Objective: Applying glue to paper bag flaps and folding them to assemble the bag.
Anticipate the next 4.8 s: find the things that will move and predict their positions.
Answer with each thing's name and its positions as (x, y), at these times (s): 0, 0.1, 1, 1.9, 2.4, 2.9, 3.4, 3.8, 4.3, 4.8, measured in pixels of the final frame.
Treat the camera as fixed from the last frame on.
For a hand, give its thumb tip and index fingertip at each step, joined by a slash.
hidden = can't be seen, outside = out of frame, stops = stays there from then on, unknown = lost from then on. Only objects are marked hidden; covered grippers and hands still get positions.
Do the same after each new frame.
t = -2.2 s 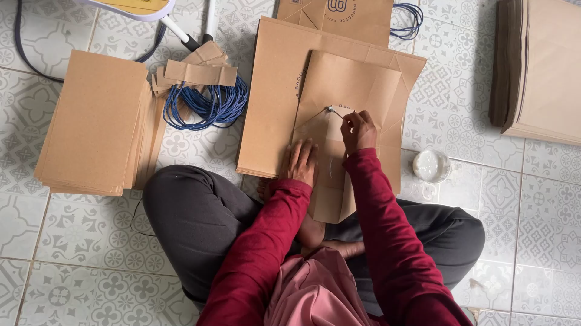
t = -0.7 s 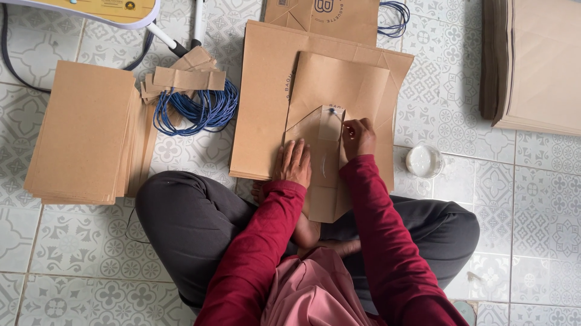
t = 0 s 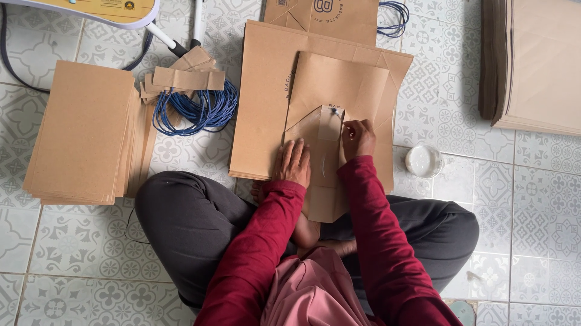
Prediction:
small glue brush with blue tip: (340, 120) (348, 122) (360, 132) (361, 136) (354, 125) (370, 145) (359, 128) (367, 141) (367, 137) (361, 138)
right hand: (346, 128)/(345, 124) (353, 130)/(353, 126) (370, 136)/(368, 133) (369, 141)/(368, 137) (363, 129)/(362, 126) (380, 151)/(380, 147) (366, 134)/(366, 130) (377, 145)/(376, 142) (374, 143)/(374, 139) (369, 143)/(368, 139)

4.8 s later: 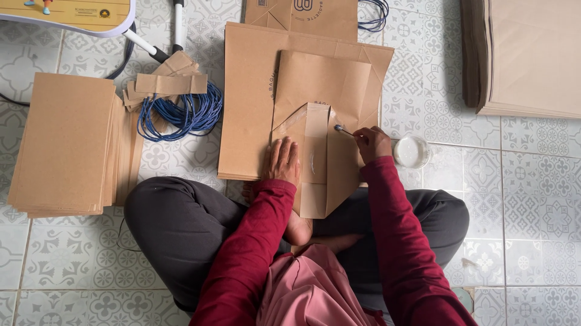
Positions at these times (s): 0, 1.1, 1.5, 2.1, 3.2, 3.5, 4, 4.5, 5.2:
brown paper bag with logo: (320, 129) (313, 109) (313, 100) stops
small glue brush with blue tip: (348, 133) (366, 115) (366, 137) (419, 158) hidden hidden hidden hidden hidden
left hand: (297, 159)/(296, 144) (293, 150)/(297, 136) (293, 156)/(292, 140) (293, 157)/(291, 143) (282, 120)/(273, 105) (278, 117)/(274, 101) (272, 124)/(279, 108) (273, 123)/(283, 113) (270, 131)/(288, 119)
right hand: (356, 138)/(355, 133) (366, 126)/(366, 125) (372, 144)/(373, 143) (428, 167)/(428, 161) (345, 113)/(344, 93) (345, 111)/(342, 96) (348, 116)/(343, 103) (348, 114)/(340, 105) (352, 114)/(328, 113)

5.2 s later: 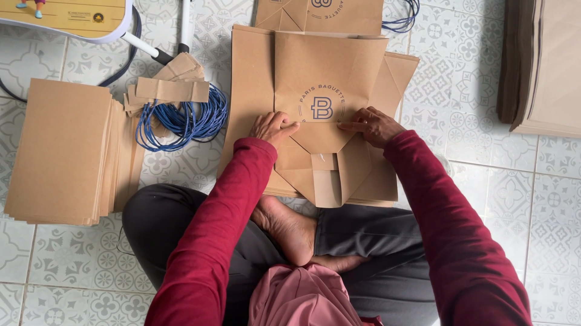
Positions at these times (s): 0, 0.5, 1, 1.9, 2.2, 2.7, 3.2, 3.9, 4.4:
left hand: (276, 138)/(296, 128) (287, 144)/(287, 142) (289, 142)/(300, 134) (293, 154)/(306, 146) (293, 153)/(307, 147) (296, 159)/(299, 157) (287, 156)/(300, 146) (291, 160)/(305, 154) (297, 168)/(308, 154)
right hand: (366, 127)/(339, 124) (310, 135)/(302, 129) (361, 136)/(354, 129) (342, 171)/(335, 160) (351, 145)/(349, 133) (298, 144)/(298, 130) (343, 139)/(346, 123) (332, 159)/(344, 125) (415, 161)/(416, 150)

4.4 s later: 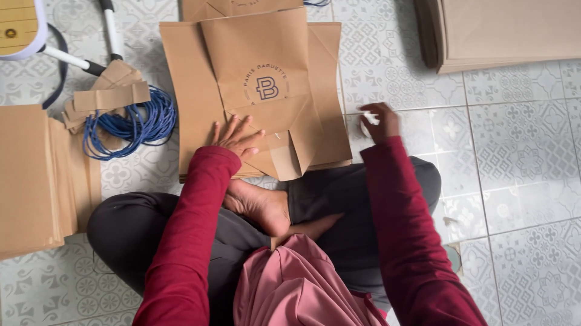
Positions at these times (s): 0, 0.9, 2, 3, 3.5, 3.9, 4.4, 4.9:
small glue brush with blue tip: (382, 133) (379, 134) (335, 139) (257, 153) (252, 151) (270, 159) (250, 150) (263, 152)
right hand: (361, 117)/(359, 107) (389, 137)/(387, 136) (349, 142)/(347, 138) (271, 146)/(270, 145) (265, 143)/(264, 143) (284, 151)/(283, 153) (263, 143)/(263, 143) (277, 144)/(277, 145)

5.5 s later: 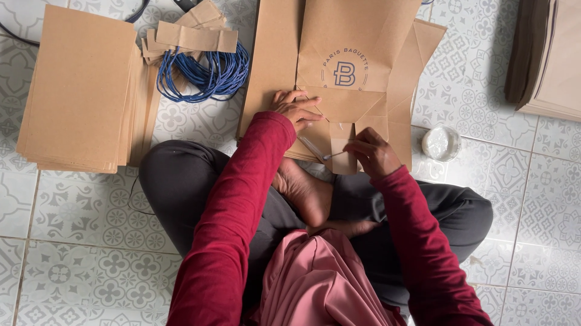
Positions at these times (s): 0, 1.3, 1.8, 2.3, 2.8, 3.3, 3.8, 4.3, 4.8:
small glue brush with blue tip: (337, 154) (326, 146) (342, 162) (334, 159) (325, 142) (341, 162) (327, 148) (345, 171) (358, 179)
right hand: (350, 148)/(347, 150) (336, 144)/(335, 145) (355, 160)/(351, 162) (348, 158)/(344, 160) (335, 140)/(332, 141) (354, 163)/(348, 164) (337, 148)/(335, 150) (357, 175)/(354, 172) (367, 188)/(366, 184)

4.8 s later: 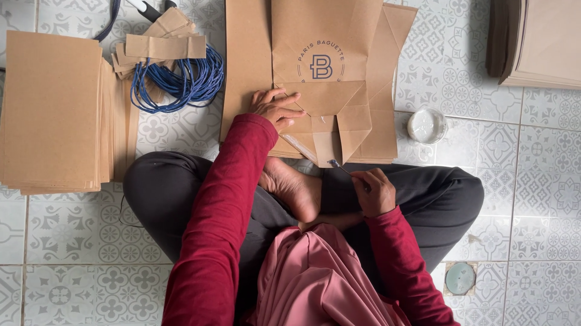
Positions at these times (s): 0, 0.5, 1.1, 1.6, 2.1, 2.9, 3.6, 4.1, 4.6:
small glue brush with blue tip: (344, 170) (344, 170) (331, 174) (345, 170) (357, 162) (354, 151) (355, 146) (368, 133) (361, 140)
right hand: (354, 178)/(352, 174) (351, 178)/(350, 174) (336, 184)/(336, 180) (350, 180)/(350, 175) (365, 170)/(363, 165) (361, 142)/(361, 144) (363, 136)/(360, 141) (380, 127)/(375, 128) (368, 134)/(367, 135)

